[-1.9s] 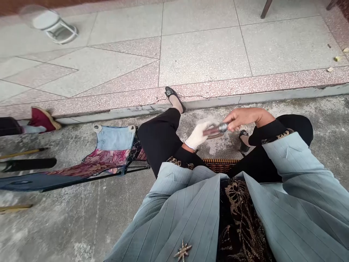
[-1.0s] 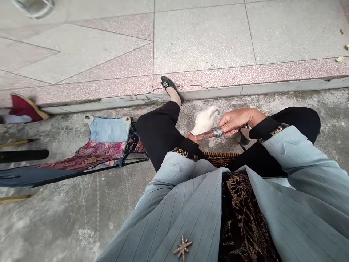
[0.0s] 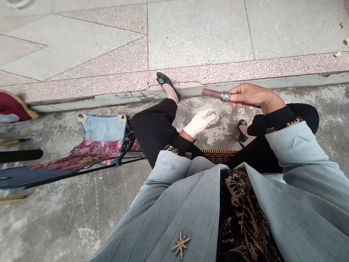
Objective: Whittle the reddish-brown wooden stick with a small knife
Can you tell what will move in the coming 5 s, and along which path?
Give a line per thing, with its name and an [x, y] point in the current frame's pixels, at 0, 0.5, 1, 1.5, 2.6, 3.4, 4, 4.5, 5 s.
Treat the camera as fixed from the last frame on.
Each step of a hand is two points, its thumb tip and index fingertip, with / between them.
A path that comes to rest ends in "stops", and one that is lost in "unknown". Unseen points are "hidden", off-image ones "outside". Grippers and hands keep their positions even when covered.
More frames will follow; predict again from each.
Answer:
reddish-brown stick with metal band: [225, 96] [228, 126] [223, 93] [223, 124] [220, 108] [226, 126] [224, 109] [224, 93] [226, 119]
right hand: [224, 104]/[226, 110] [230, 127]/[235, 126] [221, 97]/[225, 102] [227, 129]/[230, 128] [221, 113]/[224, 118] [228, 129]/[234, 128] [224, 114]/[229, 112] [222, 100]/[225, 106] [227, 121]/[232, 120]

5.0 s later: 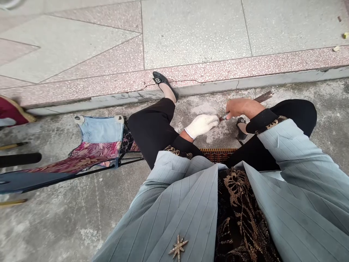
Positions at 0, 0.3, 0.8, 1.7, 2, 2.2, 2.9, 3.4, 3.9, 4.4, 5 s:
reddish-brown stick with metal band: [225, 117] [222, 105] [224, 100] [226, 105] [221, 124] [220, 87] [220, 108] [224, 97] [220, 99] [225, 104] [222, 91]
small curved brown wood piece: [212, 126] [212, 127] [218, 133] [214, 131] [213, 135] [214, 132] [211, 130] [213, 128] [213, 127] [212, 132] [213, 130]
left hand: [217, 122]/[217, 124] [216, 115]/[217, 119] [219, 122]/[218, 126] [216, 119]/[215, 123] [212, 112]/[212, 115] [218, 116]/[216, 121] [215, 115]/[216, 119] [218, 121]/[218, 124] [215, 113]/[215, 118] [215, 117]/[215, 121] [218, 119]/[218, 123]
right hand: [226, 120]/[231, 118] [223, 109]/[224, 111] [224, 105]/[230, 103] [226, 108]/[231, 106] [224, 124]/[225, 125] [219, 96]/[222, 101] [221, 112]/[223, 115] [225, 101]/[230, 100] [219, 103]/[222, 107] [225, 108]/[231, 108] [219, 94]/[225, 98]

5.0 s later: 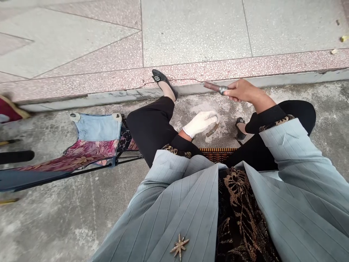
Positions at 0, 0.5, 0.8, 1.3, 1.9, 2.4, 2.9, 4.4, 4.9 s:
reddish-brown stick with metal band: [223, 90] [224, 122] [225, 81] [226, 109] [220, 99] [222, 125] [224, 94] [218, 103] [225, 96]
left hand: [218, 119]/[218, 123] [214, 116]/[215, 118] [218, 115]/[217, 121] [214, 115]/[214, 119] [220, 119]/[218, 125] [216, 116]/[216, 119] [220, 121]/[219, 126] [216, 111]/[216, 117] [218, 118]/[217, 123]
right hand: [220, 93]/[226, 97] [227, 125]/[232, 124] [222, 84]/[227, 92] [227, 112]/[233, 112] [222, 104]/[226, 107] [226, 128]/[228, 127] [223, 98]/[229, 98] [220, 108]/[222, 111] [225, 100]/[231, 100]

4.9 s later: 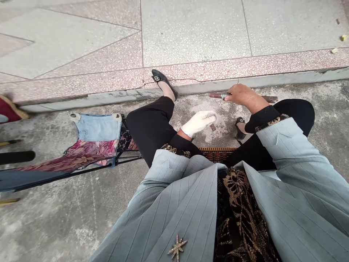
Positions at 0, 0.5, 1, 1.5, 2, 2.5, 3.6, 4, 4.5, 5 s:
reddish-brown stick with metal band: [225, 96] [217, 96] [226, 100] [218, 101] [223, 110] [223, 82] [226, 111] [219, 90] [224, 109] [222, 83]
small curved brown wood piece: [213, 127] [210, 124] [213, 131] [210, 130] [212, 132] [211, 130] [211, 128] [208, 124] [206, 131] [209, 126]
left hand: [218, 118]/[216, 123] [212, 109]/[211, 114] [216, 119]/[216, 123] [213, 110]/[212, 115] [215, 118]/[214, 122] [218, 116]/[215, 121] [214, 117]/[214, 121] [215, 113]/[214, 118] [213, 115]/[213, 119] [218, 114]/[215, 121]
right hand: [224, 100]/[230, 99] [218, 102]/[217, 104] [226, 105]/[232, 104] [219, 108]/[223, 111] [224, 114]/[230, 113] [219, 86]/[224, 93] [226, 114]/[232, 113] [219, 97]/[219, 101] [226, 112]/[230, 111] [219, 86]/[222, 94]

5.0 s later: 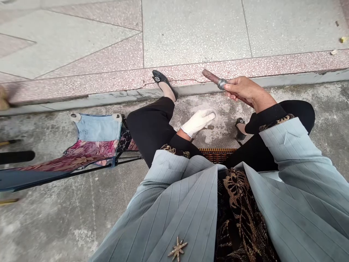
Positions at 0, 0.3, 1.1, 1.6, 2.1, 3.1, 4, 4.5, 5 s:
reddish-brown stick with metal band: [222, 84] [222, 98] [220, 90] [220, 87] [223, 116] [219, 89] [222, 84] [222, 97] [220, 91]
right hand: [219, 86]/[222, 94] [223, 103]/[228, 103] [219, 90]/[229, 98] [219, 88]/[225, 96] [227, 119]/[228, 119] [218, 96]/[222, 102] [219, 87]/[225, 94] [223, 102]/[227, 103] [218, 98]/[222, 102]

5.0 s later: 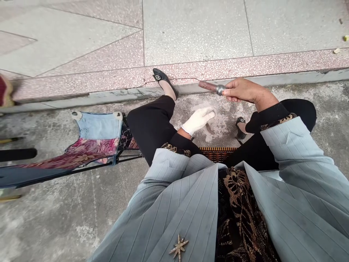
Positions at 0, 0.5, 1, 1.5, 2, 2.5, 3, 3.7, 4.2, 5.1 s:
reddish-brown stick with metal band: [220, 90] [222, 125] [227, 87] [219, 99] [223, 118] [221, 94] [221, 90] [220, 104] [224, 92] [221, 109]
small curved brown wood piece: [208, 127] [206, 130] [209, 120] [204, 127] [202, 132] [213, 128] [214, 126] [216, 122] hidden hidden
right hand: [218, 96]/[223, 101] [225, 127]/[231, 124] [225, 91]/[231, 94] [221, 106]/[223, 110] [225, 119]/[229, 119] [222, 100]/[226, 101] [220, 97]/[223, 102] [223, 114]/[225, 116] [222, 98]/[228, 101] [222, 114]/[227, 112]

